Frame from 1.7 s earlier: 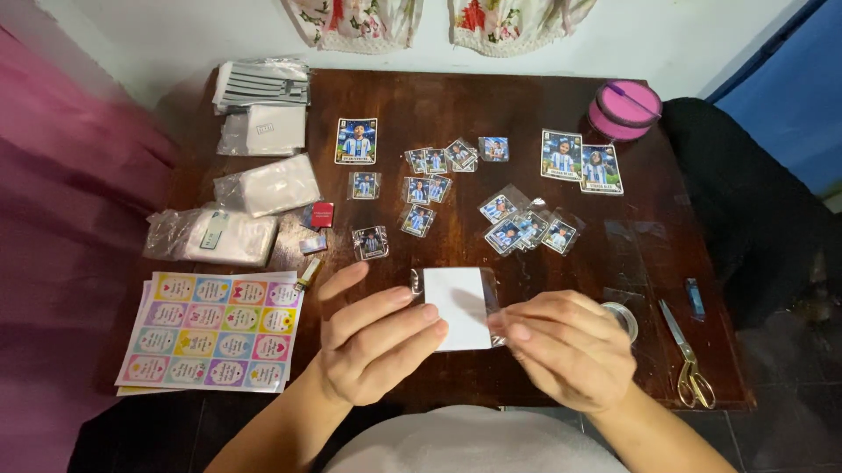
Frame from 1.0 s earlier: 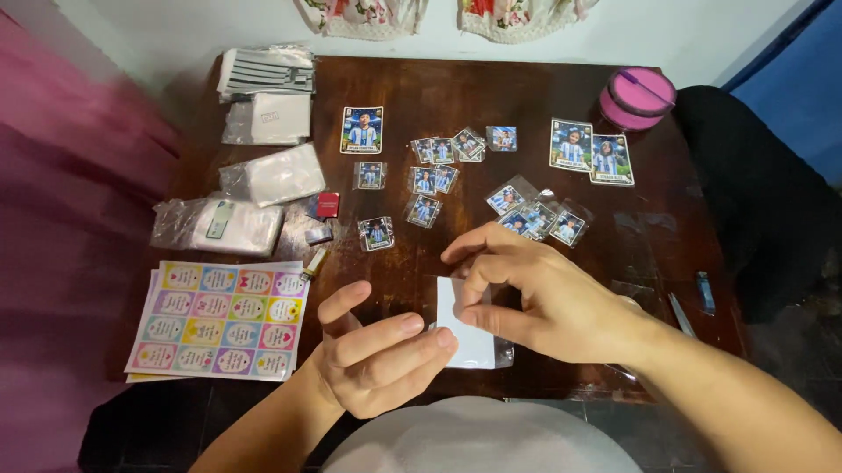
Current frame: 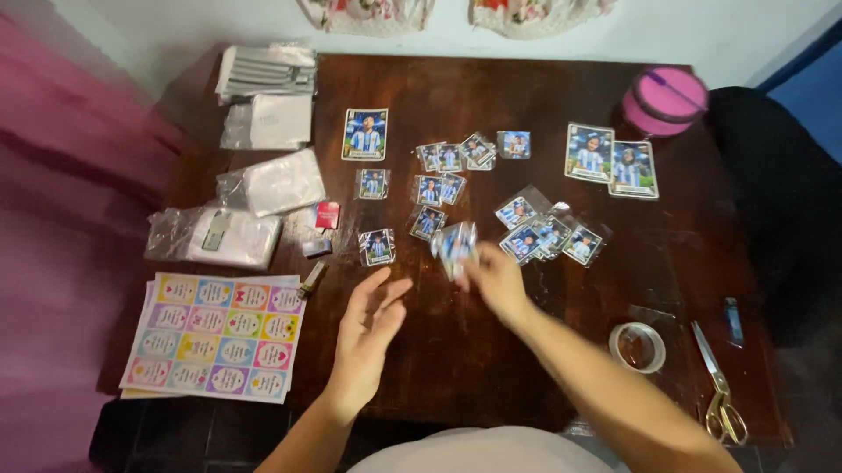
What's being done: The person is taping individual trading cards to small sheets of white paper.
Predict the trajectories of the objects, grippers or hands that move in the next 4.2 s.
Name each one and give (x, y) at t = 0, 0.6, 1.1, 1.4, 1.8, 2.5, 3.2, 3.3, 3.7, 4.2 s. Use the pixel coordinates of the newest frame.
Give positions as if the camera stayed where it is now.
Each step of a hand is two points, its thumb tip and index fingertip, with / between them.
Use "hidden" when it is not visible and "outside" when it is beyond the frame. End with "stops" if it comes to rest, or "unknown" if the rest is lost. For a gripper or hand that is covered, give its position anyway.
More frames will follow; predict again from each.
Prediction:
small trading card in clear sleeve: (457, 250) (449, 193) stops
small trading card in clear sleeve: (518, 210) (518, 210) (518, 210) (518, 210) (518, 210) (502, 214) (557, 247) (553, 259) (513, 316) (471, 353)
left hand: (401, 311)/(390, 274) (428, 291)/(438, 251) (515, 290)/(519, 260) (554, 293)/(545, 244) (502, 226)/(497, 212) (507, 223)/(493, 195) (539, 259)/(533, 246) (537, 274)/(534, 253) (493, 319)/(493, 289) (442, 346)/(450, 339)
right hand: (462, 263)/(460, 263) (477, 282)/(477, 274) (544, 294)/(551, 292) (565, 285)/(568, 285) (590, 294)/(596, 288) (606, 327)/(620, 303) (571, 267)/(607, 234) (562, 276)/(589, 242) (535, 312)/(562, 277) (515, 369)/(538, 341)

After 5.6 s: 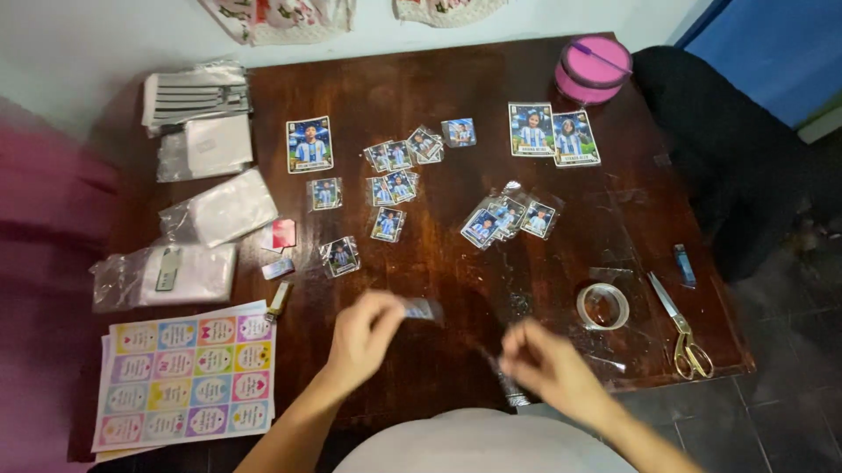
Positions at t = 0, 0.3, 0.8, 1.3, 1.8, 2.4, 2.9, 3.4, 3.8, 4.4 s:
small trading card in clear sleeve: (416, 310) (411, 208) (436, 178) stops
roll of clear tape: (603, 307) (603, 307) (588, 300) (590, 301) (546, 299) (561, 285) (520, 290) (507, 290) (500, 306) (503, 322)
gold-handled scissors: (680, 326) (680, 326) (680, 326) (680, 326) (680, 326) (680, 326) (669, 319) (643, 317) (623, 333) (610, 322)
left hand: (406, 313)/(404, 310) (404, 204)/(400, 193) (388, 230)/(388, 222) (417, 291)/(412, 280) (542, 295)/(544, 277) (558, 276)/(562, 270) (526, 252)/(531, 253) (508, 253)/(516, 258) (523, 265)/(522, 269) (513, 266)/(523, 278)
right hand: (504, 369)/(512, 356) (565, 425)/(565, 412) (567, 315)/(582, 294) (569, 305)/(575, 294) (547, 309)/(553, 289) (553, 292)/(589, 265) (663, 351)/(679, 337) (653, 352)/(653, 347) (664, 405)/(666, 369) (653, 394)/(659, 361)

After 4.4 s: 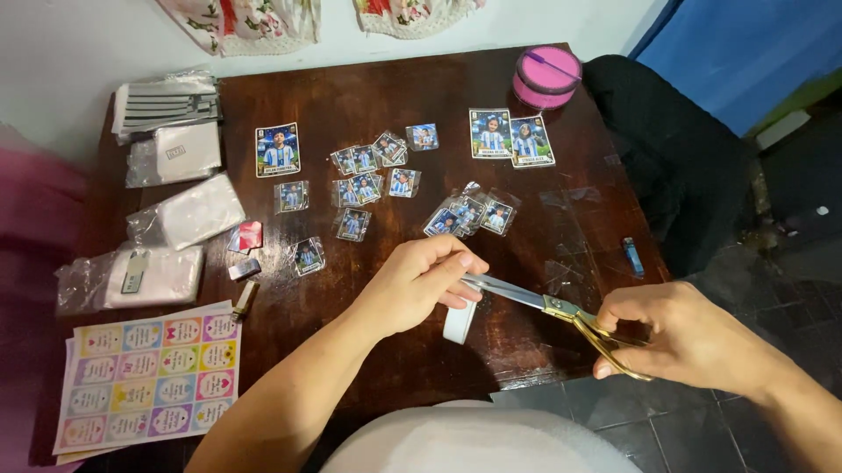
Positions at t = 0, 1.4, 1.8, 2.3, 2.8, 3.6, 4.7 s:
roll of clear tape: (462, 313) (468, 295) (474, 307) (472, 299) (479, 282) (489, 277) (486, 292)
gold-handled scissors: (558, 307) (570, 301) (562, 296) (565, 290) (581, 252) (523, 238) (589, 280)
left hand: (465, 256)/(477, 269) (457, 264)/(458, 226) (457, 261)/(463, 231) (460, 280)/(461, 226) (474, 251)/(454, 184) (475, 240)/(458, 191) (469, 268)/(470, 190)
right hand: (595, 373)/(603, 342) (605, 372)/(626, 331) (603, 358)/(623, 321) (604, 353)/(621, 321) (557, 323)/(574, 293) (484, 286)/(512, 281) (636, 345)/(648, 311)

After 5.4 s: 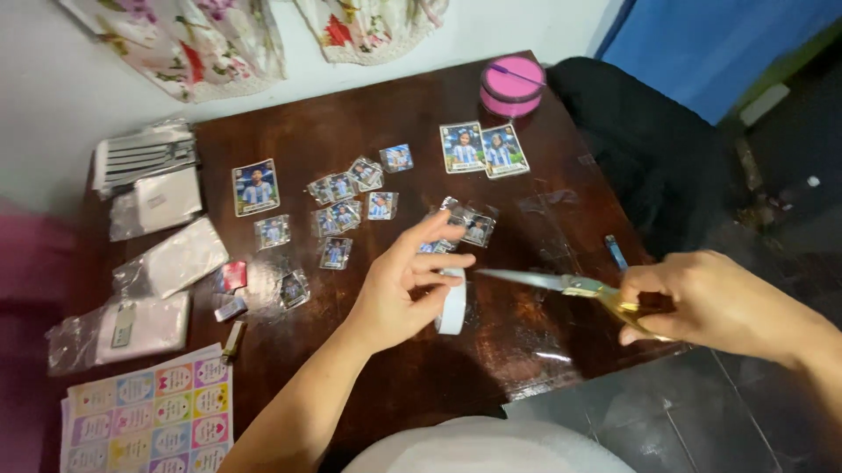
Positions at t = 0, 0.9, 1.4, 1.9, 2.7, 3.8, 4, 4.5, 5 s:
small trading card in clear sleeve: hidden (424, 235) (424, 235) (424, 235) (424, 235) (424, 235) (426, 234) (426, 250) (407, 279)
roll of clear tape: (451, 302) (551, 288) (572, 301) (592, 304) stops
gold-handled scissors: (581, 286) (624, 297) stops
left hand: (445, 292)/(444, 213) (527, 280)/(512, 225) (495, 299)/(476, 234) (446, 320)/(423, 248) (435, 332)/(420, 259) (417, 253)/(398, 233) (423, 252)/(402, 223) (410, 253)/(405, 250) (390, 274)/(391, 273)
right hand: (625, 347)/(630, 319) (567, 314)/(584, 286) (548, 306)/(550, 299) (503, 290)/(498, 276) (470, 288)/(477, 243) (518, 275)/(539, 223) (542, 301)/(565, 251) (544, 303)/(568, 255) (514, 310)/(531, 261)

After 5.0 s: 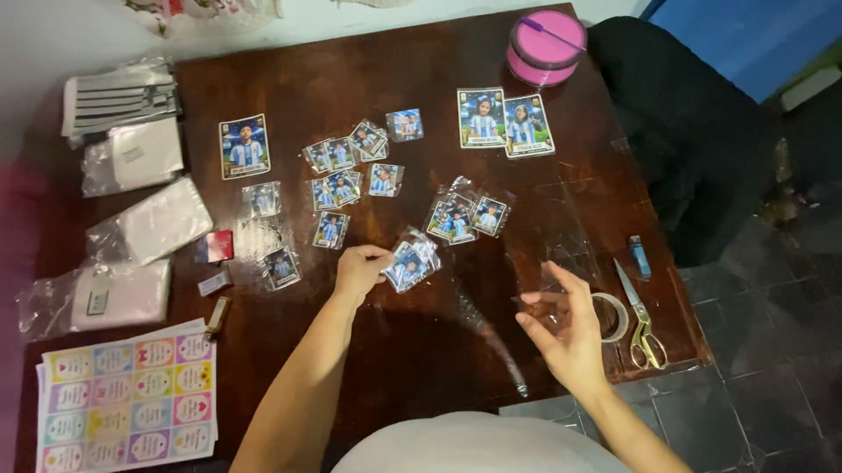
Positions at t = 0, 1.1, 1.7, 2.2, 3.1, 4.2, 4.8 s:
small trading card in clear sleeve: (408, 267) (399, 289) (431, 347) (378, 407) (391, 412) (364, 231) (364, 231)
small trading card in clear sleeve: (422, 252) (402, 313) (402, 313) (402, 313) (402, 313) (402, 313) (431, 316)
left hand: (390, 257)/(391, 255) (423, 295)/(410, 276) (418, 338)/(417, 331) (390, 396)/(386, 396) (385, 429)/(385, 427) (409, 292)/(399, 255) (423, 277)/(407, 261)
right hand: (522, 318)/(547, 268) (462, 283)/(473, 230) (466, 320)/(497, 222) (432, 373)/(433, 264) (405, 383)/(414, 287) (552, 398)/(575, 340) (475, 317)/(497, 266)

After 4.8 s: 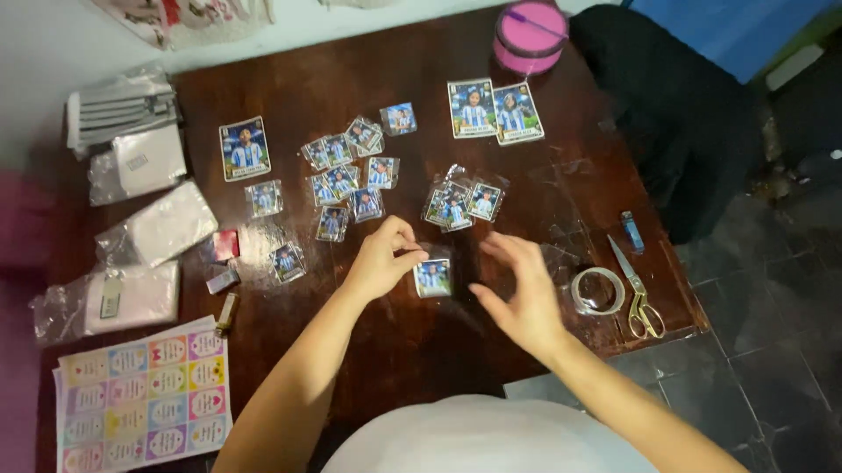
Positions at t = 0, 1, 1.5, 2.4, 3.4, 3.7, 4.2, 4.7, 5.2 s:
small trading card in clear sleeve: (433, 276) (422, 312) (432, 315) (428, 345) (422, 313) (368, 212) (362, 177) stops
small trading card in clear sleeve: (449, 206) (449, 206) (449, 206) (449, 206) (449, 206) (449, 206) (449, 206) (438, 198) (440, 223)
left hand: (424, 255)/(407, 240) (428, 290)/(426, 262) (424, 297)/(426, 276) (417, 366)/(422, 359) (409, 327)/(405, 326) (350, 214)/(343, 202) (453, 226)/(425, 189) (417, 204)/(404, 176) (425, 235)/(423, 220)
right hand: (476, 286)/(494, 232) (464, 282)/(496, 248) (470, 271)/(512, 195) (442, 332)/(413, 259) (500, 293)/(506, 236) (573, 371)/(574, 337) (582, 375)/(590, 336) (575, 359)/(580, 312) (481, 240)/(502, 199)

